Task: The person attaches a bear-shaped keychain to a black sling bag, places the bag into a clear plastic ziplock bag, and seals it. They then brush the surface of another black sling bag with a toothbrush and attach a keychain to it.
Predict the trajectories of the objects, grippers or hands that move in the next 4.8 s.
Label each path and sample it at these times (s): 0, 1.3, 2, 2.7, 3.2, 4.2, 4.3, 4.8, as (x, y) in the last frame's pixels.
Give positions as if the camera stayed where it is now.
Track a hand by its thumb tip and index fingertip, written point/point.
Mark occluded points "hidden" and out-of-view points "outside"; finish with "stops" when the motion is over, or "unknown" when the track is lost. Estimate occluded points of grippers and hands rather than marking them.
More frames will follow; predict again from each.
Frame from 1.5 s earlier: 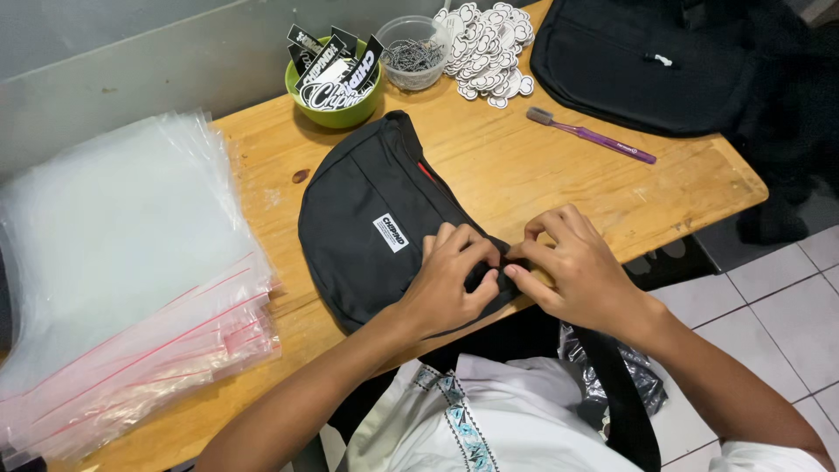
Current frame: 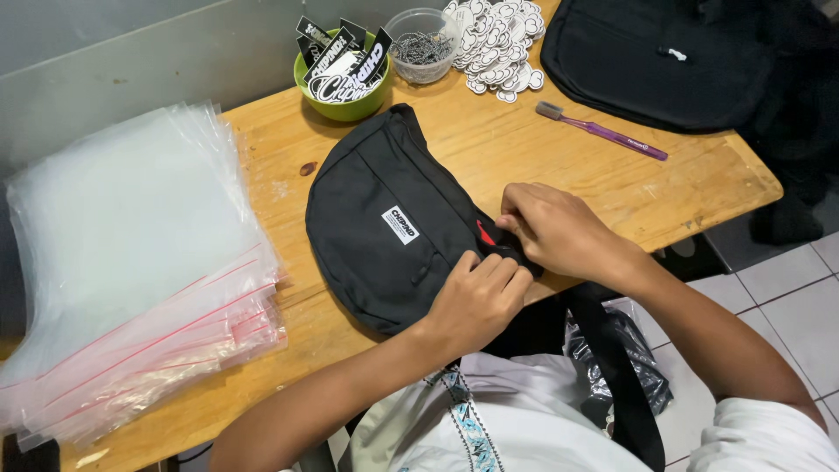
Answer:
black sling bag with white label: (397, 223) (414, 232) stops
bear-shaped keychain tag: hidden hidden hidden hidden (469, 10) (376, 177) (376, 181) (363, 188)
small metal ball chain: hidden hidden hidden (517, 13) (491, 72) (427, 214) (440, 225) (452, 199)
left hand: (525, 282)/(518, 282) (401, 190)/(387, 180) (366, 61)/(365, 63) (375, 67)/(378, 67) (462, 106)/(464, 109) (386, 194)/(379, 176) (388, 198)/(381, 177) (365, 198)/(357, 179)
right hand: (502, 222)/(511, 220) (452, 143)/(458, 137) (399, 48)/(394, 36) outside (482, 2)/outside (422, 202)/(407, 188) (415, 185)/(407, 185) (413, 176)/(397, 176)

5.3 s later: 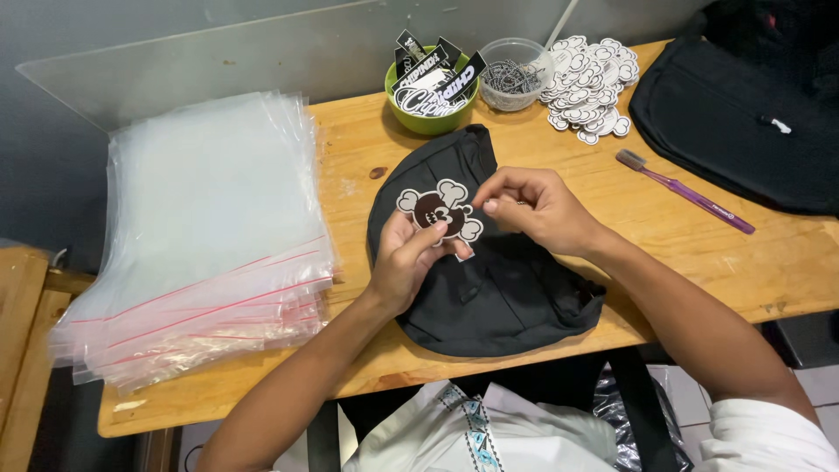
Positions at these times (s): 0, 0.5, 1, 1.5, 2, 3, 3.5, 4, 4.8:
bear-shaped keychain tag: (439, 214) (447, 217) (450, 218) (443, 221) (443, 221) (494, 283) (503, 290) (488, 278) (488, 278)
small metal ball chain: (505, 210) (510, 215) (509, 215) (500, 226) (494, 220) (533, 288) (540, 287) (576, 273) (588, 276)
left hand: (445, 222)/(443, 205) (455, 225)/(453, 209) (456, 227)/(456, 210) (450, 229)/(446, 220) (444, 230)/(428, 215) (500, 290)/(521, 232) (497, 268)/(512, 211) (572, 275)/(568, 275) (583, 271)/(584, 269)
right hand: (486, 206)/(474, 203) (479, 221)/(470, 215) (483, 221)/(475, 215) (480, 217)/(483, 190) (492, 198)/(489, 191) (558, 273)/(554, 269) (568, 275)/(567, 260) (600, 242)/(586, 253) (595, 295)/(585, 280)

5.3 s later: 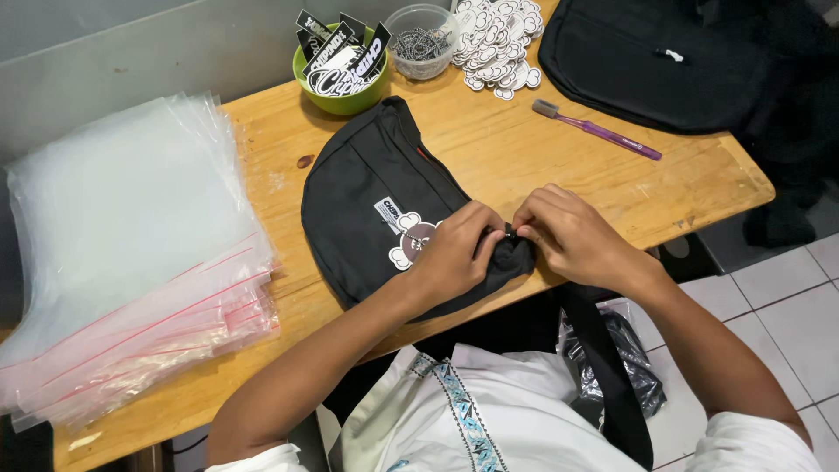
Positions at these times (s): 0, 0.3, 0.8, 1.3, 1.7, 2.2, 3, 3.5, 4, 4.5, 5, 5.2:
bear-shaped keychain tag: (416, 240) (416, 240) (416, 240) (416, 240) (416, 240) (416, 240) (435, 247) (441, 247) (442, 247) (448, 256) stops
small metal ball chain: (509, 232) (510, 232) (508, 231) (505, 226) (510, 221) (501, 230) (476, 245) (477, 246) (467, 242) (480, 241) stops
left hand: (501, 231)/(502, 231) (506, 232)/(504, 231) (503, 229)/(506, 227) (505, 230)/(503, 223) (503, 230)/(500, 226) (503, 225)/(503, 223) (413, 253)/(428, 218) (423, 260)/(430, 238) (422, 252)/(422, 251) (475, 226)/(479, 221) stops
right hand: (517, 231)/(521, 229) (516, 228)/(520, 227) (512, 225)/(514, 225) (503, 232)/(512, 220) (513, 246)/(517, 236) (505, 236)/(513, 242) (492, 234)/(496, 223) (489, 219)/(487, 212) (464, 254)/(459, 224) (463, 260)/(466, 207) (499, 219)/(490, 207) (485, 222)/(486, 198)

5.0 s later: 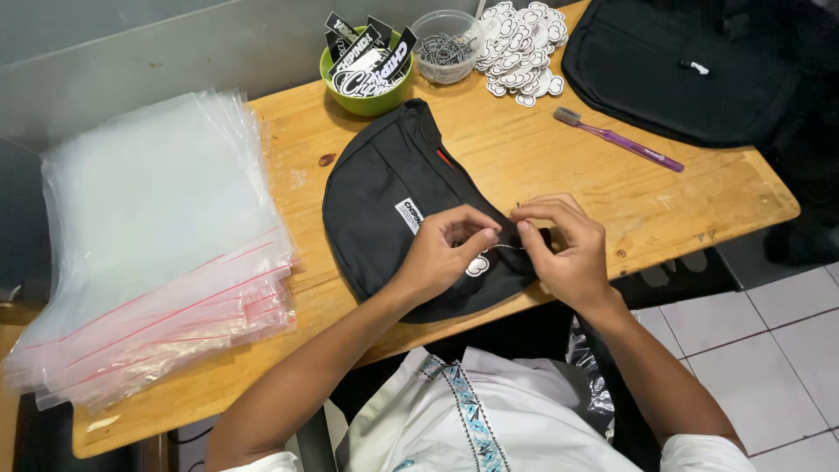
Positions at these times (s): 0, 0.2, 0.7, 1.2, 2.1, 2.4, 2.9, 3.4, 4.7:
small metal ball chain: (505, 245) (504, 242) (497, 238) (502, 243) (498, 243) (497, 242) (493, 242) (494, 242) (488, 239)
left hand: (496, 233)/(503, 222) (495, 230)/(502, 223) (500, 239)/(489, 218) (499, 245)/(494, 229) (493, 229)/(502, 226) (479, 228)/(484, 237) (488, 229)/(491, 226) (481, 229)/(485, 228) (481, 226)/(486, 230)
right hand: (521, 223)/(513, 211) (507, 225)/(509, 202) (504, 235)/(496, 230) (506, 236)/(500, 233) (507, 230)/(507, 232) (509, 228)/(511, 230) (493, 221)/(498, 236) (491, 221)/(491, 223) (491, 234)/(490, 229)

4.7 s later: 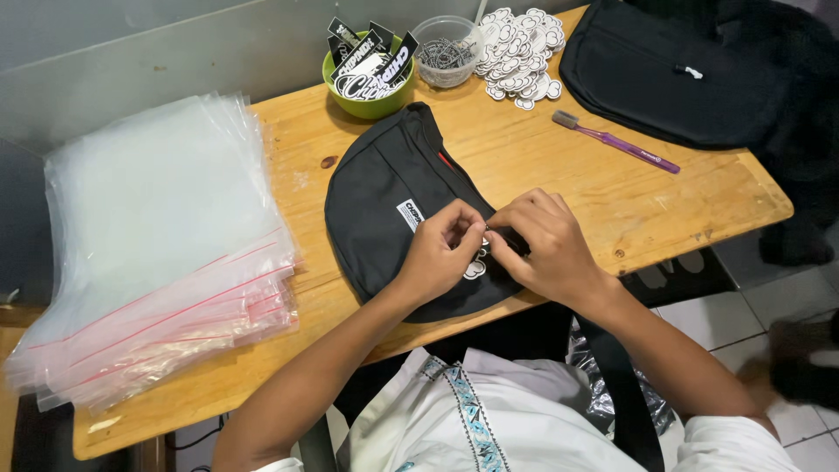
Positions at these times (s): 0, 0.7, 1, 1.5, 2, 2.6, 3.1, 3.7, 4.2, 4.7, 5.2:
black sling bag with white label: (419, 218) (419, 218) (419, 218) (419, 218) (406, 225) (482, 237) (718, 130) (686, 131) stops
bear-shaped keychain tag: (472, 257) (472, 257) (472, 257) (472, 257) (472, 257) (426, 250) (677, 84) (662, 84) stops
small metal ball chain: (488, 239) (498, 244) (497, 244) (478, 264) (478, 264) (422, 295) (635, 83) (612, 73) stops
clear plastic ziplock bag: (159, 223) (159, 223) (159, 223) (159, 223) (159, 223) (159, 223) (159, 223) (159, 223) (167, 233) (206, 214) (430, 216)
left hand: (481, 226)/(485, 230) (486, 230)/(488, 231) (486, 233)/(489, 231) (446, 283)/(461, 249) (454, 363)/(457, 314) (398, 317)/(385, 287) (635, 29)/(622, 25) (388, 263)/(387, 240) (125, 325)/(122, 288) (202, 314)/(205, 284) (415, 319)/(422, 310)
right hand: (491, 234)/(490, 229) (508, 229)/(506, 232) (507, 229)/(514, 235) (474, 207)/(476, 199) (384, 165)/(376, 125) (582, 192)/(619, 199) (790, 238)/(806, 244) (564, 239)/(569, 237) (220, 287)/(184, 259) (281, 270)/(280, 262) (509, 291)/(501, 286)

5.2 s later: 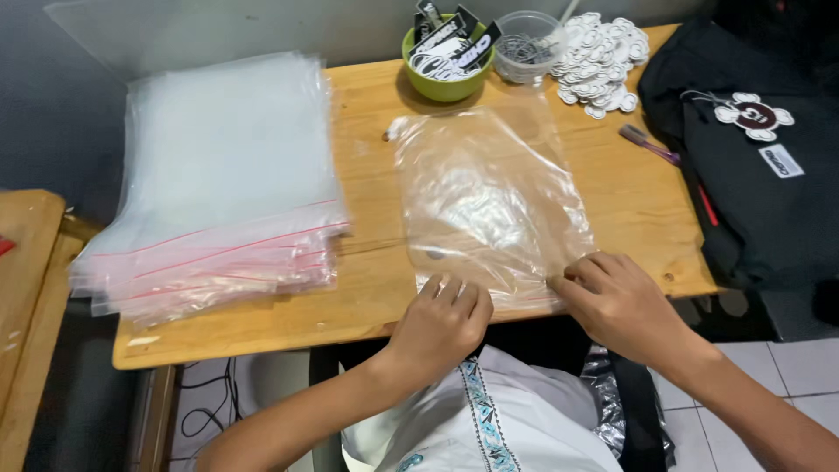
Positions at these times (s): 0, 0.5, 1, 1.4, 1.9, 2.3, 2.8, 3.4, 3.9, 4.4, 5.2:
black sling bag with white label: (773, 164) (773, 164) (773, 164) (773, 164) (773, 164) (773, 164) (789, 163) (781, 185) (545, 255) (499, 254) (651, 327)
bear-shaped keychain tag: (755, 115) (755, 115) (755, 115) (755, 115) (755, 115) (755, 115) (755, 115) (768, 110) (499, 182) (473, 187) (591, 267)
small metal ball chain: (704, 97) (704, 97) (704, 97) (704, 97) (704, 97) (704, 97) (704, 97) (700, 81) (438, 179) (426, 182) (546, 268)
clear plastic ziplock bag: (488, 207) (486, 188) (479, 194) (486, 195) (489, 194) (498, 198) (515, 191) (515, 191) (515, 191) (515, 191) (485, 191)
left hand: (468, 301)/(476, 293) (476, 276)/(475, 272) (475, 291)/(474, 265) (452, 296)/(456, 282) (432, 295)/(432, 285) (524, 335)/(466, 284) (753, 184)/(720, 200) (747, 192)/(741, 182) (478, 198)/(498, 222) (483, 208)/(465, 242) (494, 300)/(484, 295)
right hand: (563, 292)/(557, 286) (551, 271)/(550, 257) (562, 246)/(558, 250) (576, 236)/(570, 241) (605, 249)/(611, 231) (601, 303)/(604, 242) outside outside (609, 228)/(599, 195) (497, 292)/(521, 212) (700, 344)/(681, 269)

